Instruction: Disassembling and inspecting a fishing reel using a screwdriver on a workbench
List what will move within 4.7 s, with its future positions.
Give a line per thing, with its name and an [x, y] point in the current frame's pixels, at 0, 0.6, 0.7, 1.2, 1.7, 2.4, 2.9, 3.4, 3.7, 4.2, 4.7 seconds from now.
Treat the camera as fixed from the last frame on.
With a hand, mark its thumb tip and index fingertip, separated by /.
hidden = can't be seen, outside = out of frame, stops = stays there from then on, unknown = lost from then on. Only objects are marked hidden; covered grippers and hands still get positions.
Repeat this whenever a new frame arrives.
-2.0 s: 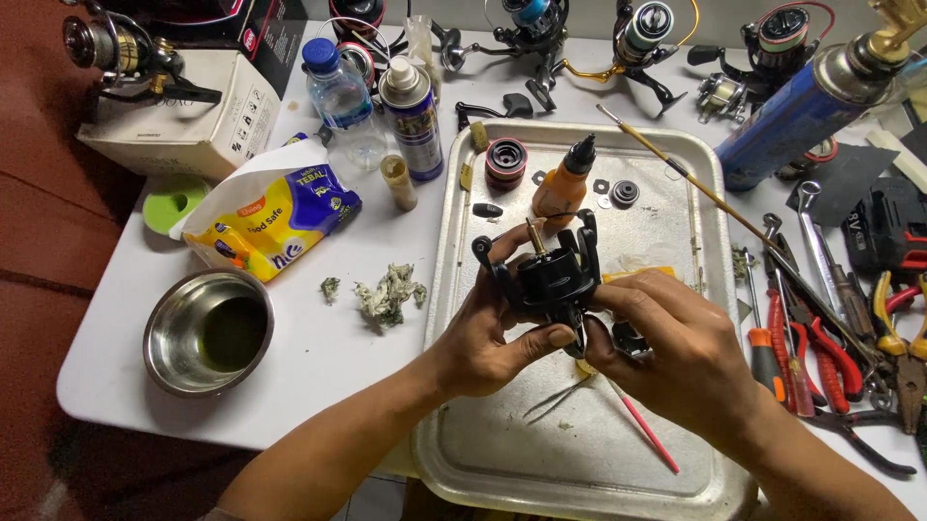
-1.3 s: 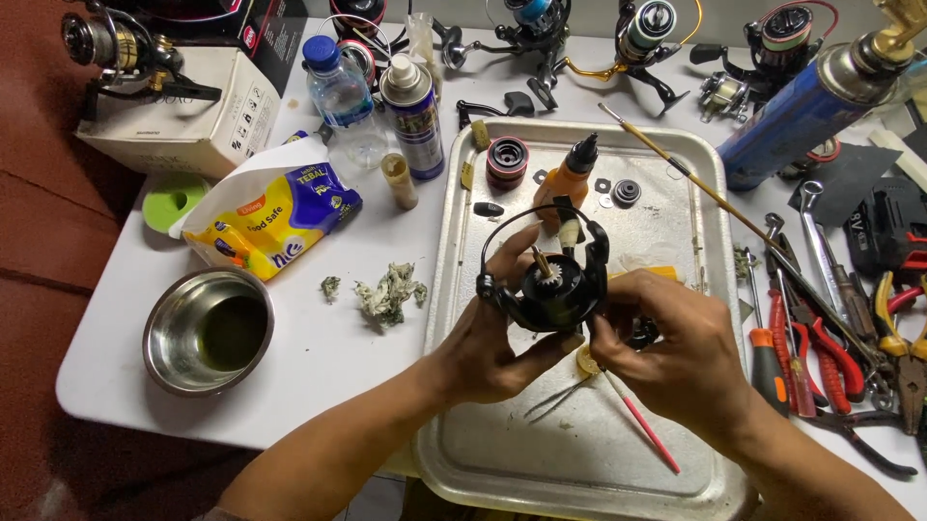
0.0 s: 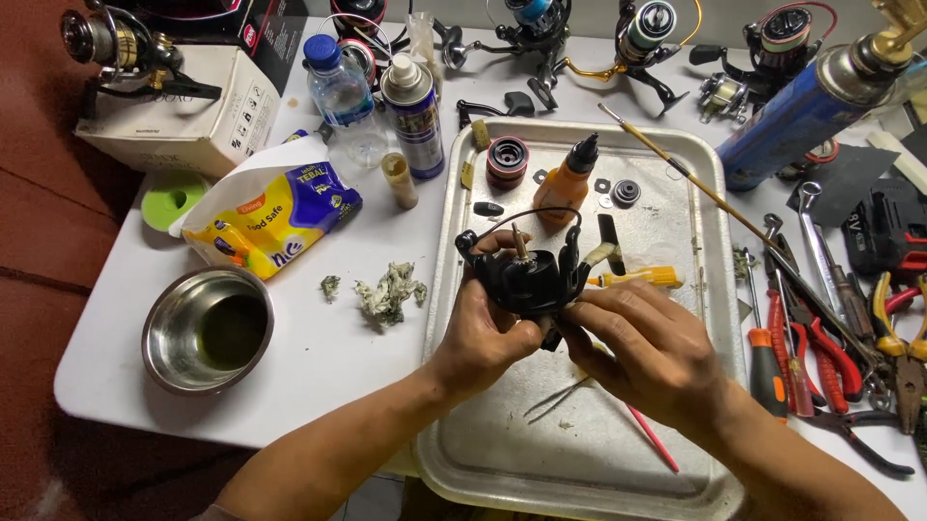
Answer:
black spinning reel body: [530, 281] [531, 285] [531, 285] [514, 266] [505, 255] [516, 263] [532, 276] [523, 293] [535, 290] [573, 273] [571, 271]
left hand: [538, 323]/[524, 244] [534, 328]/[521, 243] [535, 327]/[521, 243] [525, 295]/[502, 225] [496, 274]/[489, 207] [512, 299]/[504, 213] [539, 314]/[522, 223] [491, 285]/[524, 248] [521, 293]/[521, 232] [514, 260]/[491, 190] [486, 238]/[506, 206]
right hand: [562, 329]/[569, 310] [564, 343]/[564, 317] [562, 345]/[569, 320] [627, 266]/[628, 258] [617, 261]/[616, 247] [639, 236]/[627, 215] [579, 314]/[635, 200] [603, 285]/[600, 227] [632, 270]/[605, 233] [685, 244]/[651, 207] [687, 235]/[652, 199]

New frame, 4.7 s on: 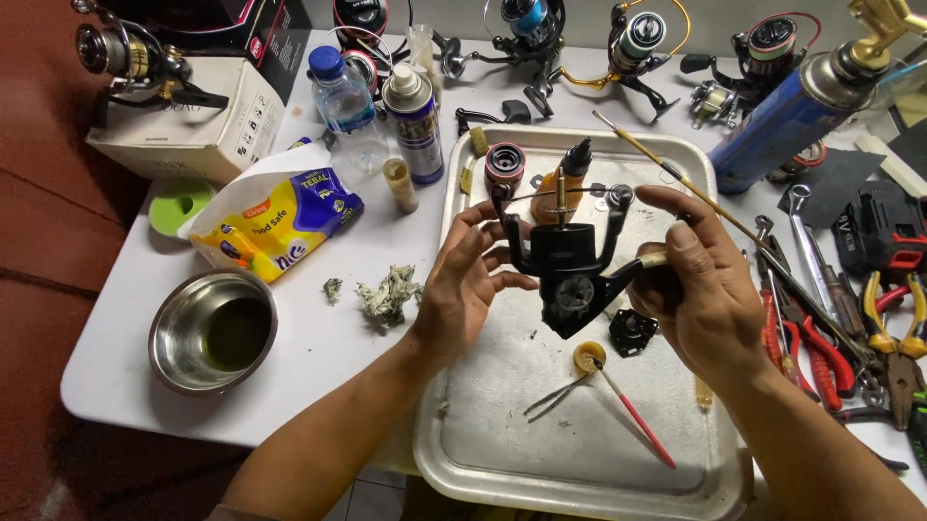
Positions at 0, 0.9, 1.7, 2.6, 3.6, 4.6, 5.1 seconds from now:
black spinning reel body: [565, 268] [535, 274] [509, 252] [515, 257] [517, 258] [546, 297] [547, 292]
black reel side cover: [632, 331] [632, 331] [636, 329] [634, 310] [533, 284] [564, 335] [562, 328]
left hand: [482, 235]/[502, 206] [503, 256]/[537, 201] [500, 249]/[516, 209] [508, 265]/[528, 213] [509, 281]/[529, 213] [543, 337]/[552, 224] [542, 328]/[547, 221]
right hand: [674, 231]/[641, 197] [632, 238]/[599, 204] [619, 337]/[663, 337] [623, 356]/[653, 292] [551, 319]/[529, 290] [641, 282]/[626, 260] [642, 278]/[626, 258]

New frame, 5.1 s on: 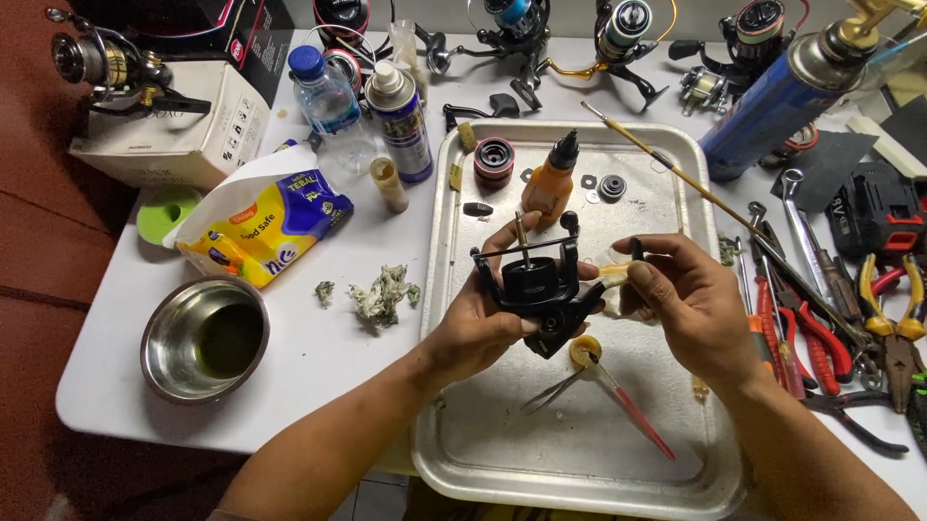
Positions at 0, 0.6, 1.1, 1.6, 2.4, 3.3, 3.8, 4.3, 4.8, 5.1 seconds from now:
black spinning reel body: [539, 289] [546, 284] [544, 283] [544, 280] [542, 277] [544, 278] [538, 277] [525, 274] [517, 261] [525, 262]
black reel side cover: [552, 327] [565, 318] [569, 313] [569, 312] [567, 311] [567, 317] [556, 321] [542, 312] [537, 294] [545, 298]
left hand: [534, 326]/[537, 218] [556, 336]/[530, 217] [557, 323]/[520, 215] [552, 317]/[511, 205] [554, 309]/[509, 204] [551, 314]/[507, 207] [554, 322]/[497, 196] [523, 301]/[507, 193] [511, 273]/[513, 219] [515, 278]/[519, 216]
right hand: [634, 272]/[619, 251] [558, 340]/[593, 276] [561, 333]/[579, 282] [559, 337]/[573, 275] [575, 327]/[576, 278] [575, 336]/[568, 273] [590, 313]/[598, 271] [590, 315]/[608, 269] [561, 316]/[578, 263] [540, 327]/[559, 265]

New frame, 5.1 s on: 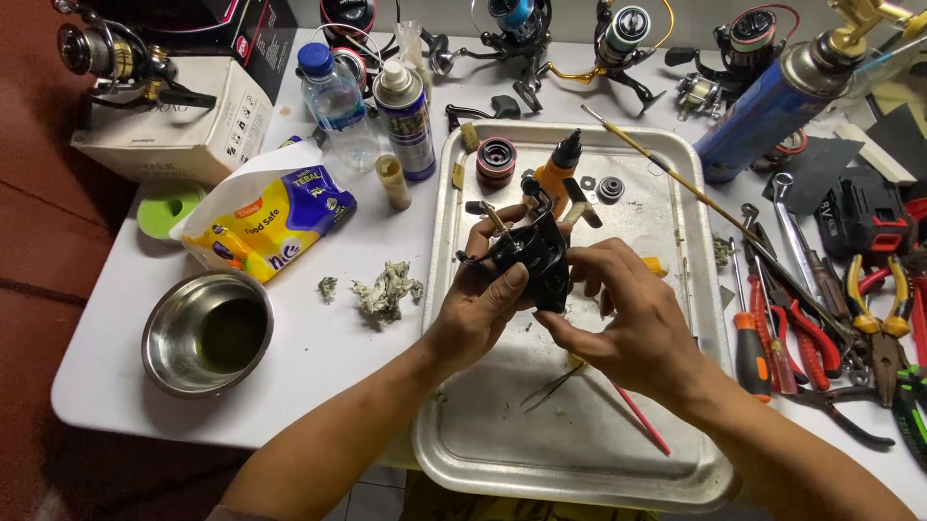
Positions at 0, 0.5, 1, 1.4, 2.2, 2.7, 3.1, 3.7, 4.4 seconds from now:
black spinning reel body: [530, 256] [534, 259] [535, 256] [527, 252] [515, 235] [482, 229] [504, 260] [501, 259] [524, 284]
black reel side cover: [552, 289] [557, 291] [561, 290] [559, 284] [638, 340] [652, 346] stops
yellow-orange screwdriver: [652, 266] [652, 266] [652, 266] [652, 266] [652, 266] [652, 266] [615, 273] stops
left hand: [522, 270]/[525, 211] [529, 279]/[530, 211] [538, 270]/[515, 202] [535, 266]/[505, 199] [512, 253]/[502, 200] [449, 221]/[483, 210] [478, 258]/[517, 221] [485, 274]/[514, 222] [516, 312]/[527, 248]
right hand: [544, 320]/[563, 260] [555, 321]/[565, 265] [561, 310]/[563, 265] [569, 305]/[568, 260] [655, 345]/[639, 324] [641, 302]/[641, 243] [628, 298]/[634, 265] [622, 369]/[646, 359] [631, 346]/[643, 330]

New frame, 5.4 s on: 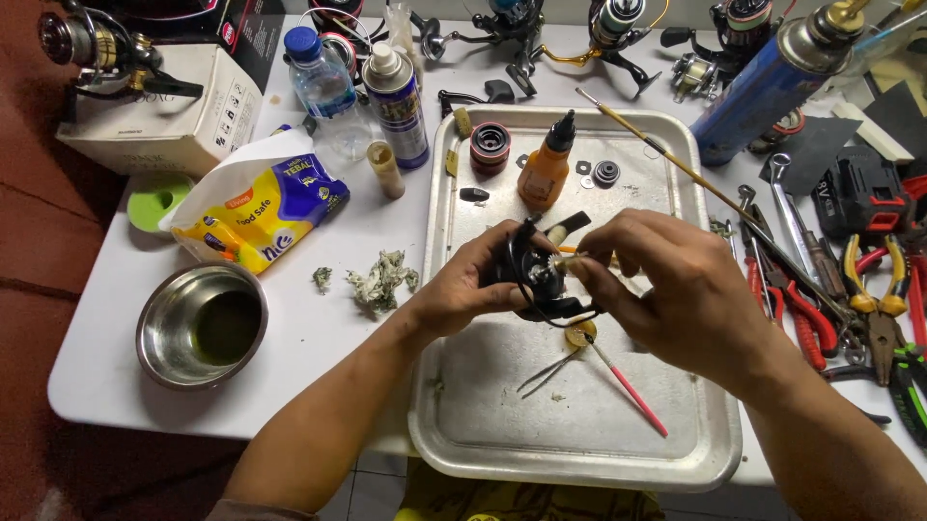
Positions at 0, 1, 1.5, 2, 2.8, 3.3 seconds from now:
black spinning reel body: [532, 271] [455, 229] [458, 228] [489, 254] [535, 234] [513, 243]
yellow-orange screwdriver: [574, 250] [615, 251] [634, 249] [609, 202] [660, 183] [638, 195]
left hand: [526, 296]/[548, 247] [418, 196]/[479, 200] [423, 198]/[507, 197] [424, 231]/[525, 206] [451, 208]/[475, 176] [497, 257]/[545, 213]
right hand: [574, 271]/[587, 263] [627, 272]/[630, 246] [653, 283]/[648, 246] [578, 225]/[582, 237] [635, 198]/[617, 214] [608, 215]/[599, 231]

